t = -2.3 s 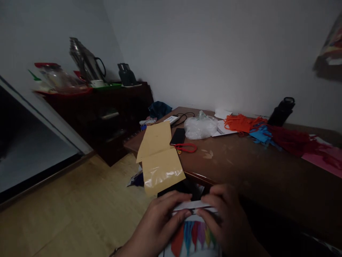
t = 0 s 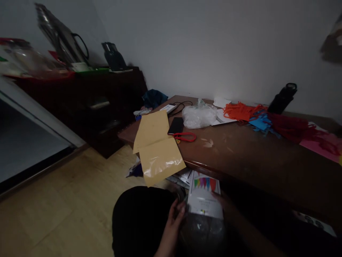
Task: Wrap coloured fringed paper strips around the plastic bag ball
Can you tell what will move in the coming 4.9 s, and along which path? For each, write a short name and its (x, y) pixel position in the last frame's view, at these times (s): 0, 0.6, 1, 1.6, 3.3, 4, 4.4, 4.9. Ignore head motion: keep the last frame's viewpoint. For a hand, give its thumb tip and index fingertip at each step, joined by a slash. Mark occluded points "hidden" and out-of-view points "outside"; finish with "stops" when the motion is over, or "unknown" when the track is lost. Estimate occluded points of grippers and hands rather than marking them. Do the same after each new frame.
right hand: (212, 190)/(209, 187) (265, 179)/(263, 169) (312, 150)/(303, 153) outside outside outside outside outside

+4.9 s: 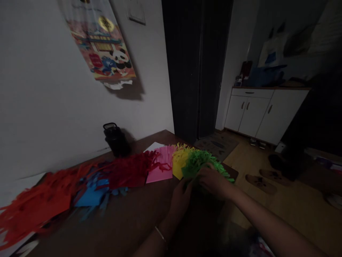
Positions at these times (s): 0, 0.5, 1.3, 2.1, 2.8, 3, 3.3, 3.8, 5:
right hand: (200, 182)/(200, 188) (197, 179)/(197, 181) (197, 178)/(198, 181) (197, 178)/(200, 181) (202, 179)/(199, 180) (206, 178)/(199, 183) (200, 186)/(196, 182) (200, 183)/(201, 187) (196, 184)/(198, 184)

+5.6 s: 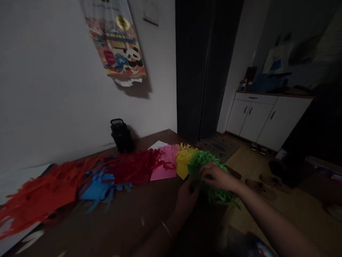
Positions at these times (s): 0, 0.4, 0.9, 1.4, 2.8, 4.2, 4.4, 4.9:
green fringed paper sheet: hidden hidden hidden hidden hidden (207, 183) (208, 180) (213, 156)
stack of green fringed paper: (208, 171) (208, 172) (208, 171) (208, 172) (208, 172) (209, 180) (207, 186) (212, 185)
left hand: (200, 186)/(200, 180) (200, 185)/(200, 180) (199, 186)/(201, 180) (197, 188)/(201, 181) (197, 188)/(200, 179) (193, 181)/(191, 177) (193, 185)/(196, 183) (196, 187)/(198, 190)
right hand: (203, 180)/(203, 183) (202, 181)/(202, 183) (202, 183)/(202, 184) (201, 182)/(201, 184) (201, 183)/(199, 185) (194, 173)/(194, 173) (197, 166)/(195, 166) (215, 141)/(217, 141)

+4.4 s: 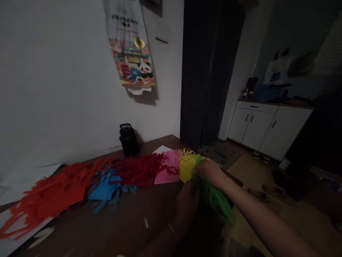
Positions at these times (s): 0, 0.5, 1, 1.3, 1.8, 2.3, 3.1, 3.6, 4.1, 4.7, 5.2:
green fringed paper sheet: (211, 186) (216, 162) (235, 150) (248, 142) (208, 225) hidden outside outside outside outside outside
stack of green fringed paper: (209, 191) (215, 191) (210, 181) (211, 181) (212, 185) (214, 189) stops
left hand: (196, 190)/(199, 188) (200, 191)/(201, 194) (194, 181)/(194, 185) (191, 177)/(187, 177) (192, 206)/(174, 149) unknown
right hand: (200, 171)/(198, 171) (218, 148)/(220, 147) unknown

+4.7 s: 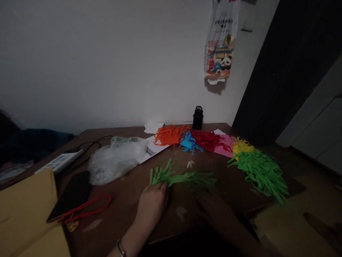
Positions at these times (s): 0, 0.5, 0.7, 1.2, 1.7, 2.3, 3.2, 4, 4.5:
green fringed paper sheet: (179, 179) (184, 183) (185, 188) (178, 197) (184, 198) (182, 200) (184, 199) (183, 204) (187, 198)
left hand: (163, 191)/(166, 189) (173, 199)/(177, 196) (180, 208)/(184, 201) (140, 211)/(150, 198) (173, 219)/(175, 209) (166, 227)/(171, 223) (174, 223)/(175, 229) (170, 218)/(167, 209) (180, 217)/(183, 218)
right hand: (201, 212)/(195, 198) (212, 195)/(206, 181) (186, 197)/(180, 189) (189, 208)/(187, 196) (194, 212)/(189, 201) (193, 214)/(189, 220) (191, 217)/(189, 222) (195, 218)/(188, 220) (196, 215)/(188, 211)

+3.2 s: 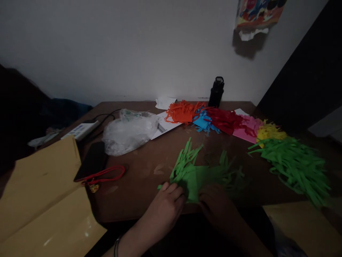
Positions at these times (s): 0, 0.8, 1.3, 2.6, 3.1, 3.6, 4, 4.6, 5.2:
left hand: (184, 203)/(185, 207) (180, 196)/(177, 187) (191, 198)/(194, 198) (182, 174)/(180, 177) (190, 184)/(189, 186) (187, 182)/(185, 186) (188, 174)/(185, 177) (195, 183)/(192, 186) (190, 180)/(189, 184)
right hand: (202, 201)/(199, 204) (206, 202)/(198, 201) (208, 199)/(199, 194) (207, 197)/(202, 199) (200, 186)/(198, 188) (211, 180)/(210, 185) (212, 174)/(211, 175) (200, 180)/(201, 185) (215, 177)/(213, 182)

